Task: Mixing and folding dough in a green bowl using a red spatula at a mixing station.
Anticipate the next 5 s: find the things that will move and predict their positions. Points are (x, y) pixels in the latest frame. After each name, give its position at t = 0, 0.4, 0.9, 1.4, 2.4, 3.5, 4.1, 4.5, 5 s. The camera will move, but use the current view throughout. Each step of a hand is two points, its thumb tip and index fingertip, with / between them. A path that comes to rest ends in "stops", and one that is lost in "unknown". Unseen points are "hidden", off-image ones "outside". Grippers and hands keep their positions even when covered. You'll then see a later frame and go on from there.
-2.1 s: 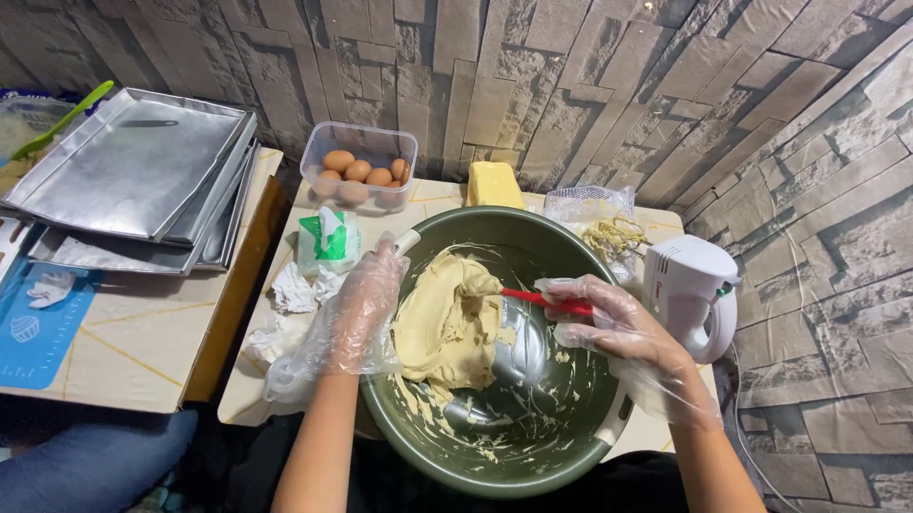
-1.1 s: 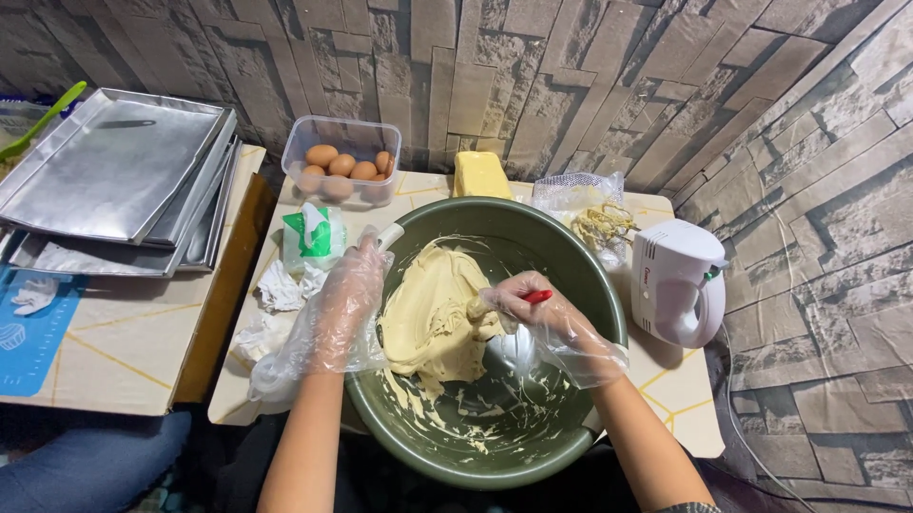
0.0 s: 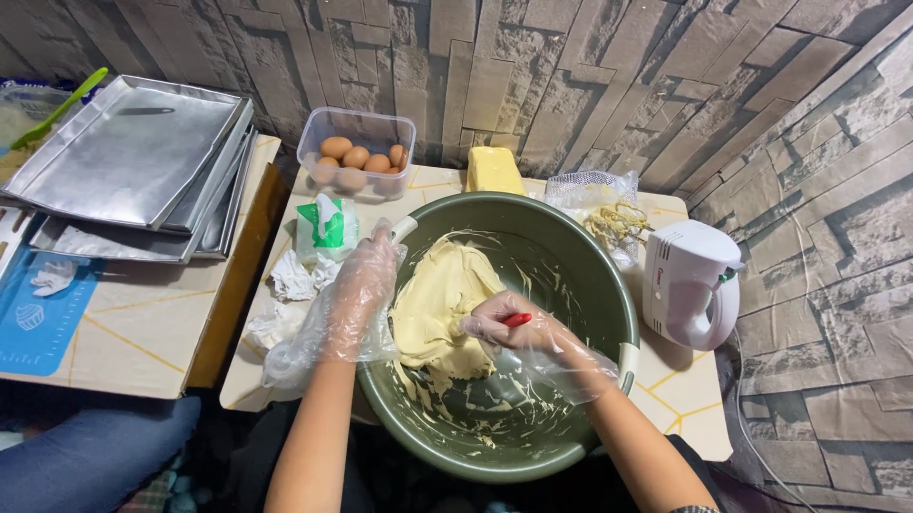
green mixing bowl: (496, 338) (496, 339) (513, 369) stops
red spatula: (491, 323) (535, 308) (494, 310) (549, 304) (550, 327) (551, 302) (536, 329) (533, 313) (534, 313)
left hand: (405, 249)/(385, 238) (403, 250)/(384, 235) (434, 261)/(428, 237) stops
right hand: (458, 327)/(491, 346) (527, 298)/(521, 311) (477, 314)/(491, 343) (548, 252)/(545, 273) (573, 351)/(557, 325) (556, 302)/(537, 310) (546, 358)/(519, 335) (533, 350)/(514, 331) (524, 345)/(512, 325)

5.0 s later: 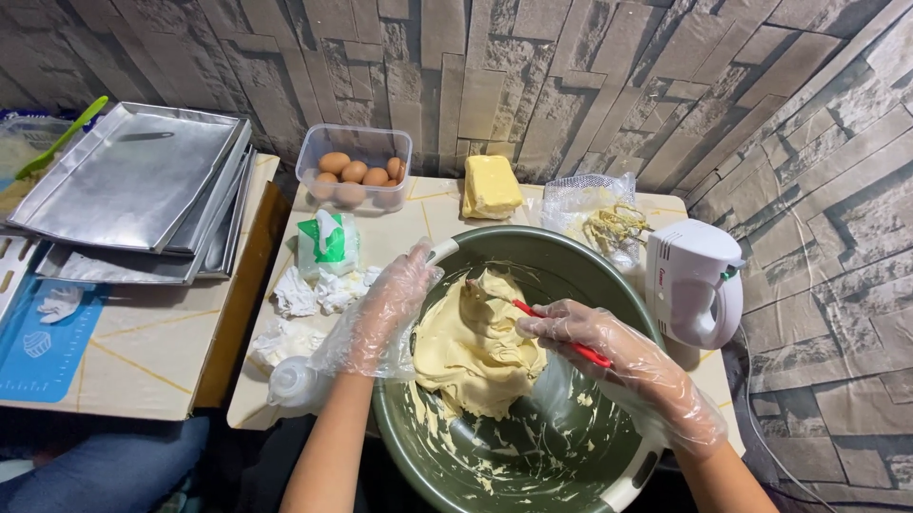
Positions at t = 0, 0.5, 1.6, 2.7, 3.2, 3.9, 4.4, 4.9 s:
green mixing bowl: (518, 373) (517, 373) (521, 373) (518, 374) (521, 375) (500, 343) stops
red spatula: (536, 316) (532, 305) (512, 312) (520, 316) (514, 388) (567, 295) (528, 275) (464, 341)
left hand: (434, 268)/(430, 249) (431, 270)/(430, 250) (432, 269)/(431, 248) (434, 268)/(432, 249) (413, 277)/(427, 259) (397, 263)/(389, 242) (404, 265)/(390, 242) (408, 265)/(389, 242)
right hand: (528, 350)/(515, 330) (548, 317)/(529, 321) (534, 309)/(510, 325) (546, 308)/(513, 327) (529, 382)/(508, 389) (578, 283)/(553, 292) (554, 261)/(522, 273) (474, 380)/(473, 367)

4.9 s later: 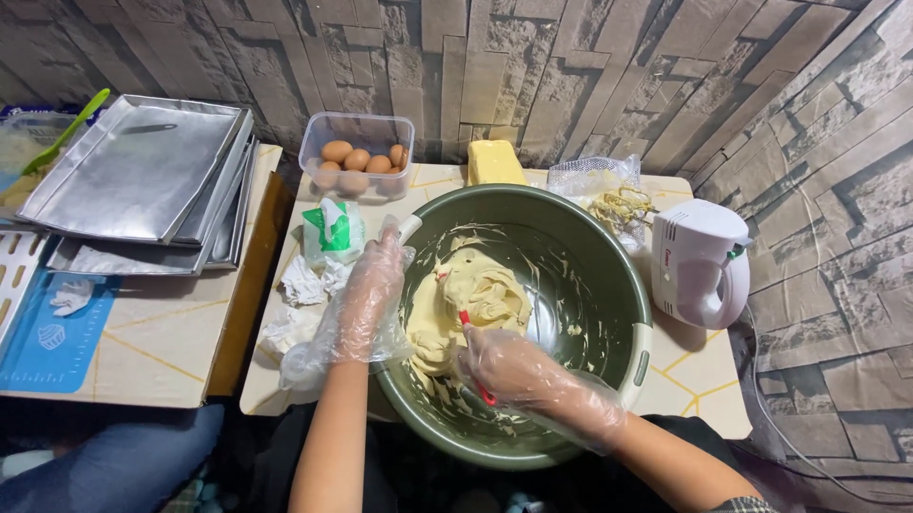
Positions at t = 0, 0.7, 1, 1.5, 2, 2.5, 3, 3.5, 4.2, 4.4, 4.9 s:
red spatula: (466, 328) (552, 343) (562, 295) (486, 323) (503, 357) (579, 335) (560, 339) (513, 363) (466, 362) (453, 350) (476, 303)
left hand: (410, 254)/(391, 231) (409, 254)/(389, 230) (411, 254)/(392, 232) (410, 254)/(391, 233) (410, 256)/(391, 234) (409, 254)/(390, 231) (407, 256)/(390, 232) (410, 257)/(390, 232) (385, 258)/(393, 225) (398, 256)/(390, 222) (401, 257)/(383, 237)
right hand: (477, 366)/(476, 354) (559, 341)/(547, 355) (564, 308)/(554, 319) (492, 328)/(494, 351) (491, 349)/(508, 388) (583, 292)/(581, 322) (589, 271)/(585, 305) (546, 340)/(553, 349) (480, 376)/(499, 395) (461, 395)/(450, 370) (501, 334)/(494, 331)

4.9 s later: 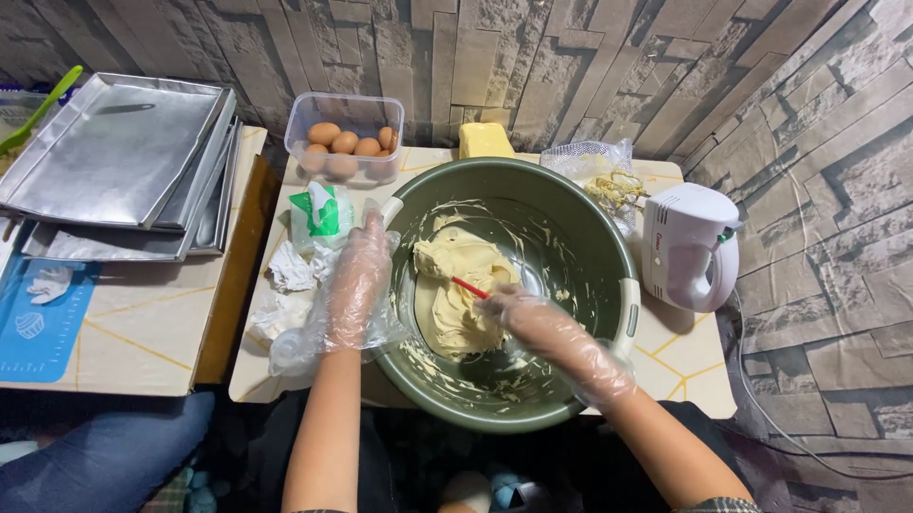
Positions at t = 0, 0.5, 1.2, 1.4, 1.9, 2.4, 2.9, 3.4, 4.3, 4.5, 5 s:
red spatula: (468, 286) (483, 269) (489, 268) (487, 275) (492, 274) (498, 272) (516, 245) (497, 325) (495, 294) (500, 281) (512, 269)
right hand: (493, 318)/(487, 315) (526, 301)/(501, 294) (549, 293)/(533, 283) (550, 310)/(529, 298) (529, 301)/(527, 278) (525, 291)/(528, 304) (554, 270)/(546, 284) (539, 329)/(536, 326) (531, 311)/(535, 311) (533, 316)/(539, 305) (530, 307)/(523, 277)

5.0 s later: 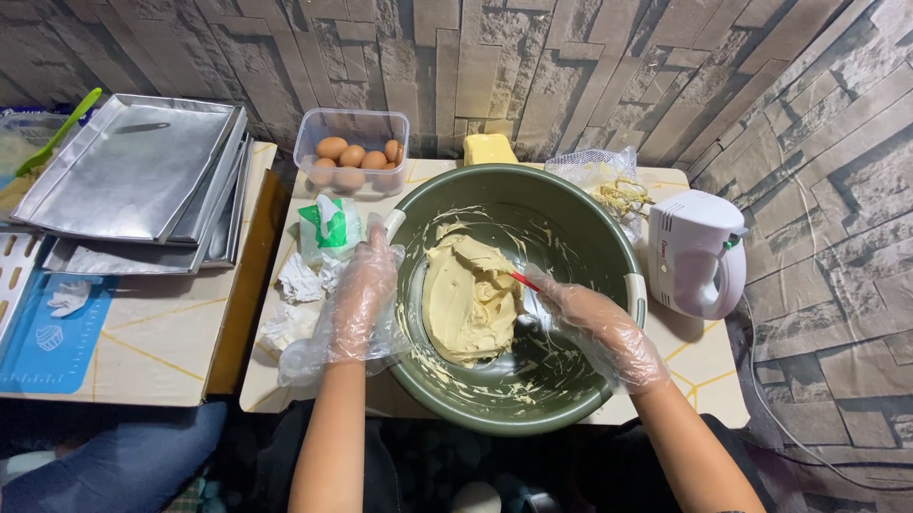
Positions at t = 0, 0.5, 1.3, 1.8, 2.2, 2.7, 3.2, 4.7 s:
red spatula: (515, 276) (508, 295) (497, 296) (519, 260) (496, 304) (506, 291) (515, 285) (480, 313)
left hand: (391, 256)/(373, 233) (400, 253)/(374, 231) (397, 254)/(373, 233) (399, 255)/(372, 231) (399, 254)/(374, 231) (399, 255)/(373, 230) (398, 255)/(372, 233) (368, 254)/(375, 225)
right hand: (533, 314)/(526, 284) (519, 318)/(513, 299) (523, 319)/(517, 327) (541, 296)/(540, 292) (530, 322)/(523, 320) (537, 306)/(525, 309) (534, 311)/(526, 304) (511, 333)/(481, 310)

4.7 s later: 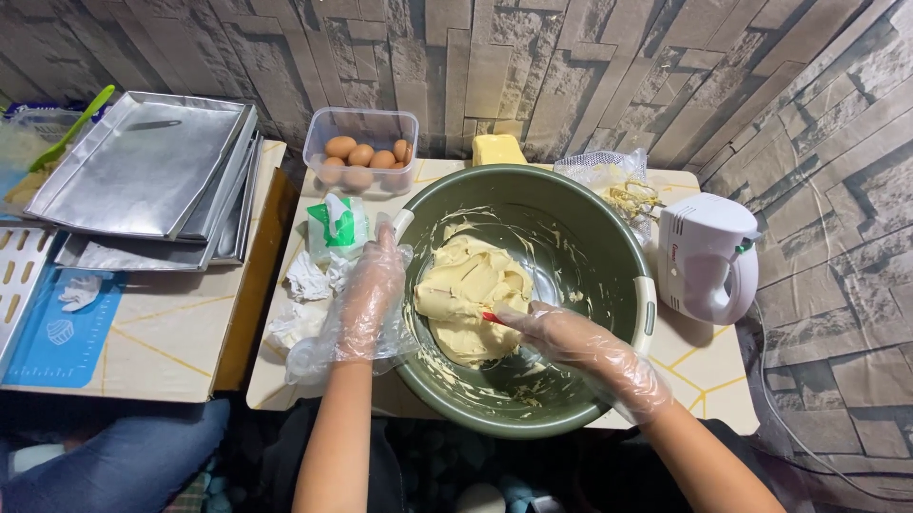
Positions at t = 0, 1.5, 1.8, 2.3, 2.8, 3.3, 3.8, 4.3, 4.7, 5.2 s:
red spatula: (488, 316) (523, 288) (517, 292) (516, 296) (529, 282) (558, 287) (517, 285) (495, 323) (523, 315) (586, 312)
left hand: (376, 255)/(383, 226) (408, 256)/(384, 234) (404, 257)/(381, 235) stops
right hand: (519, 337)/(489, 314) (554, 317)/(554, 304) (546, 327)/(553, 310) (553, 326)/(557, 316) (547, 327)/(534, 303) (643, 346)/(593, 317) (593, 346)/(559, 311) (543, 356)/(525, 320) (576, 357)/(563, 325) (611, 335)/(598, 310)

